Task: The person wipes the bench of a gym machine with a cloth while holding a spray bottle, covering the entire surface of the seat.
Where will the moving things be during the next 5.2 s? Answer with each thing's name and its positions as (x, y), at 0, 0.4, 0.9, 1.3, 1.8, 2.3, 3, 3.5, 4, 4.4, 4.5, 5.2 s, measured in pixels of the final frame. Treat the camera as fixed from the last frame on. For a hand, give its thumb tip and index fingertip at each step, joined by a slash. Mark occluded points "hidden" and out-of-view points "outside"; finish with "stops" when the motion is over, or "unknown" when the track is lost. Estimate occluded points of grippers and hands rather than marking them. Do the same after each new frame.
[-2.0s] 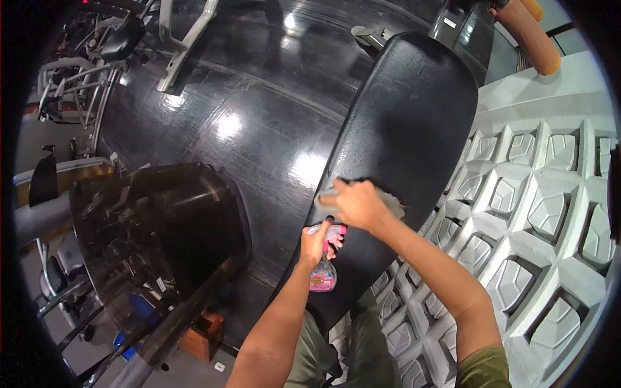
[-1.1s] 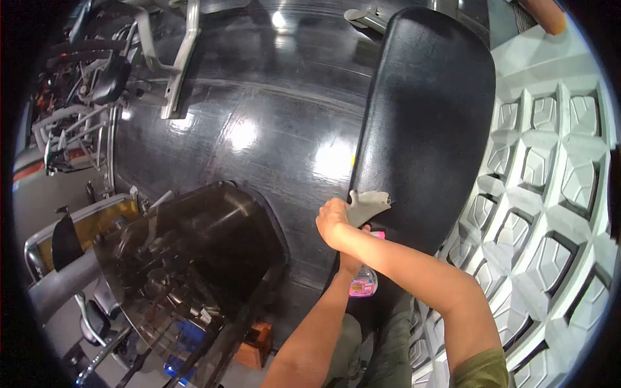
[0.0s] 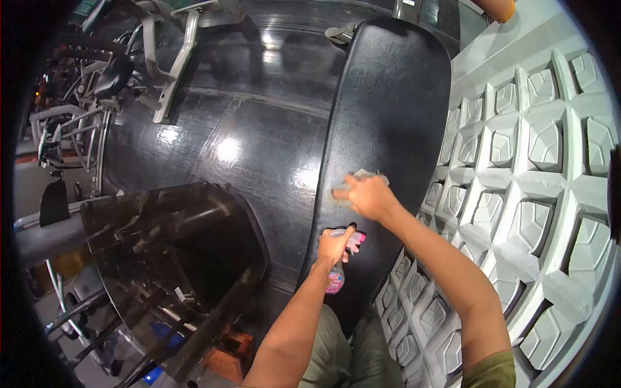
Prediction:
grey cleaning cloth: (357, 182) (369, 204) (392, 195) (391, 224) (402, 233) (413, 233) (413, 229) (405, 241) (406, 233) (384, 254) (394, 232) (354, 257)
clear spray bottle with pink nozzle: (338, 268) (337, 266) (337, 266) (337, 268) (338, 268) (338, 268) (340, 268) (341, 268) (341, 267) (339, 276) (335, 287) (322, 294)
left hand: (354, 227)/(354, 240) (355, 227)/(356, 241) (355, 228)/(357, 241) (354, 228)/(357, 241) (355, 227)/(358, 241) (356, 227)/(357, 242) (355, 227)/(357, 241) (356, 228)/(359, 241) (356, 227)/(359, 241) (351, 235)/(356, 246) (337, 245)/(345, 257) (320, 253)/(330, 265)
right hand: (352, 204)/(337, 193) (370, 216)/(357, 210) (392, 212)/(383, 198) (394, 237)/(386, 224) (405, 246)/(402, 231) (412, 243)/(415, 229) (415, 229)/(412, 225) (398, 250)/(406, 239) (403, 244)/(408, 231) (387, 265)/(384, 251) (392, 245)/(394, 229) (364, 267)/(351, 259)

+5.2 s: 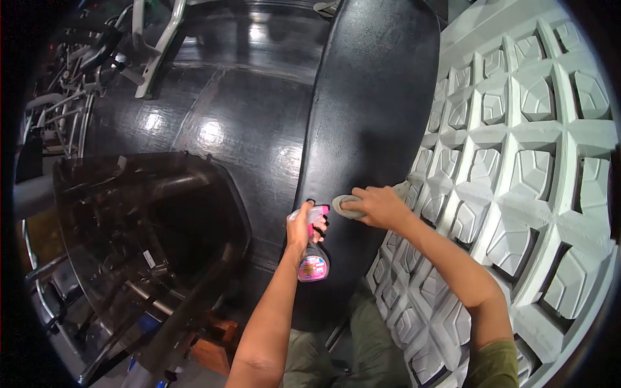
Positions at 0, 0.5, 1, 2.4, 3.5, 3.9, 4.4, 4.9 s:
grey cleaning cloth: (349, 205) (340, 179) (328, 153) (295, 177) (336, 237) (349, 240) (364, 247) (368, 261)
clear spray bottle with pink nozzle: (313, 252) (312, 250) (311, 249) (306, 286) stops
left hand: (310, 201)/(321, 217) (310, 200)/(320, 216) (309, 201)/(322, 217) (319, 246)/(325, 258) stops
right hand: (360, 217)/(346, 206) (351, 192)/(339, 175) (331, 161)/(322, 148) (305, 188)/(296, 176) (341, 252)/(324, 240) (353, 253)/(339, 243) (364, 260)/(363, 246) (363, 271)/(370, 256)

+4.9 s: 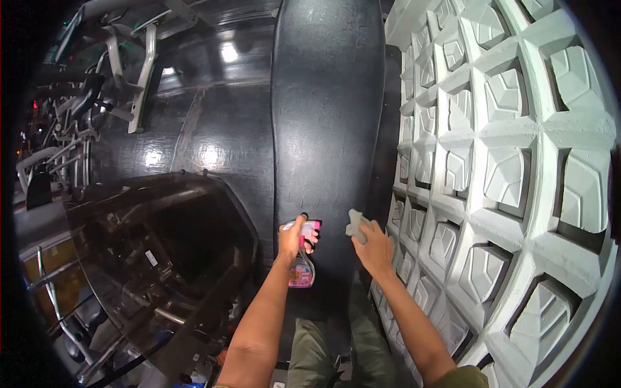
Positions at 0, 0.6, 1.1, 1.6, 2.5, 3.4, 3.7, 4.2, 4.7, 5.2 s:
grey cleaning cloth: (356, 225) (364, 223) (362, 235) (352, 237) (331, 233) (310, 239) (301, 218) (334, 221) (302, 210) (296, 215)
clear spray bottle with pink nozzle: (302, 260) (303, 260) (303, 261) (302, 262) (301, 291) (298, 292) stops
left hand: (304, 215)/(313, 229) (304, 214)/(313, 229) (304, 214)/(313, 229) (304, 216)/(313, 229) (291, 253)/(305, 263) stops
right hand: (353, 237)/(357, 220) (366, 220)/(368, 214) (362, 236)/(366, 229) (350, 247)/(350, 234) (344, 241)/(327, 234) (320, 245)/(306, 239) (307, 229)/(293, 221) (297, 241)/(282, 236) (273, 229)/(273, 226) (267, 233)/(265, 229)

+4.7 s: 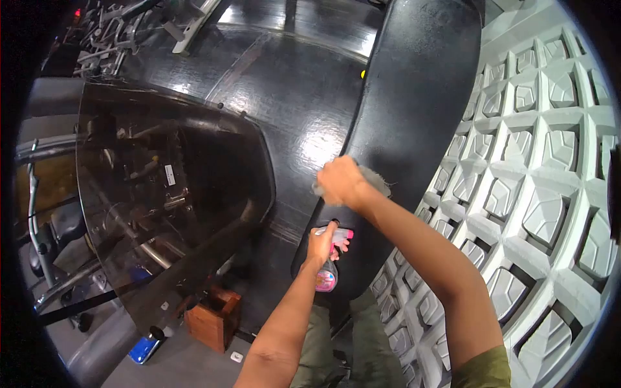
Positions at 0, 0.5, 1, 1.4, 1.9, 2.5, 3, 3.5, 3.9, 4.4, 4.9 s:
grey cleaning cloth: (370, 178) (355, 182) (347, 199) (347, 214) (356, 215) (375, 215) (379, 243) (384, 260) (410, 244) (402, 244) (393, 260)
clear spray bottle with pink nozzle: (328, 266) (326, 266) (323, 275) (318, 282) (321, 281) (320, 282) (320, 283) (347, 300) stops
left hand: (337, 222)/(346, 235) (335, 221)/(345, 237) (344, 237)/(348, 245) (341, 244)/(343, 253) (343, 244)/(344, 254) (344, 246)/(343, 258) (345, 248)/(344, 258) (364, 263)/(366, 273) stops
right hand: (332, 188)/(331, 185) (315, 191)/(314, 187) (319, 222)/(317, 221) (333, 232)/(321, 227) (360, 225)/(346, 214) (372, 224)/(362, 212) (375, 255)/(371, 243) (380, 273)/(382, 259) (405, 251)/(410, 243) (402, 246)/(401, 245) (392, 262)/(396, 256)

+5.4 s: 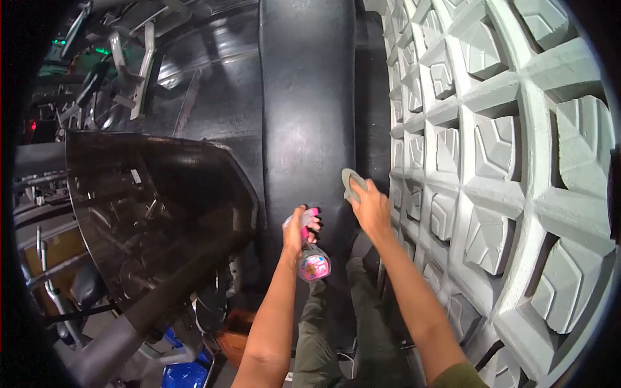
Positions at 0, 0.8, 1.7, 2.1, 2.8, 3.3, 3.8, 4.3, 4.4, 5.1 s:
grey cleaning cloth: (352, 183) (332, 183) (307, 168) (299, 162) (281, 196) (260, 170) (256, 191) (265, 200) (266, 201) (261, 204)
clear spray bottle with pink nozzle: (311, 252) (303, 254) (302, 254) (302, 256) (301, 256) (299, 257) (297, 262) (257, 281) (257, 276) (260, 291)
left hand: (302, 205)/(316, 216) (299, 209)/(311, 221) (299, 210)/(311, 222) (300, 211)/(312, 223) (301, 212)/(312, 225) (300, 213)/(311, 225) (309, 225)/(313, 232) (241, 248)/(256, 251) (240, 241)/(255, 247) (256, 262)/(262, 270)
right hand: (354, 200)/(352, 183) (346, 189)/(327, 183) (320, 175)/(303, 168) (313, 172)/(294, 162) (294, 199)/(276, 197) (266, 174)/(257, 170) (263, 194)/(265, 191) (273, 210)/(262, 197) (274, 211)/(263, 197) (265, 211)/(263, 206)

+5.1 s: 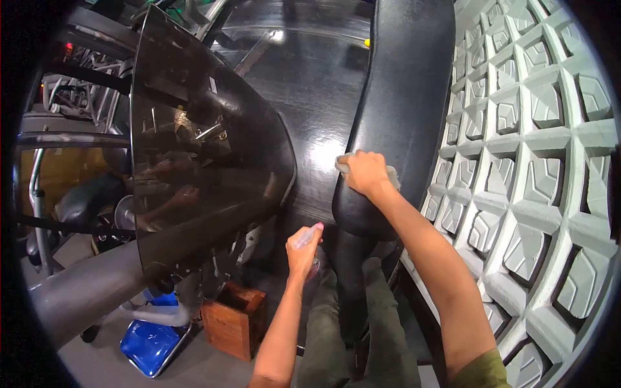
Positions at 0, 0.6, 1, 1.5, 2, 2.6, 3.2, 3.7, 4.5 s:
grey cleaning cloth: (344, 167) (364, 206) (373, 201) (397, 210) (408, 204) (435, 191) (428, 206) (413, 233) (385, 235)
clear spray bottle with pink nozzle: (312, 260) (324, 259) (357, 258) (359, 250) (359, 249) (360, 249) (362, 249) (363, 248) (332, 282)
left hand: (320, 226)/(320, 237) (330, 226)/(331, 232) (377, 227)/(380, 242) (385, 220)/(384, 236) (383, 219)/(382, 235) (385, 218)/(384, 235) (384, 217)/(382, 236) (384, 218)/(381, 236) (322, 249)/(333, 264)
right hand: (348, 175)/(344, 170) (373, 214)/(357, 206) (380, 211)/(365, 199) (405, 219)/(390, 212) (416, 217)/(405, 204) (432, 200)/(437, 189) (429, 205)/(428, 205) (412, 231)/(412, 229) (383, 250)/(385, 235)

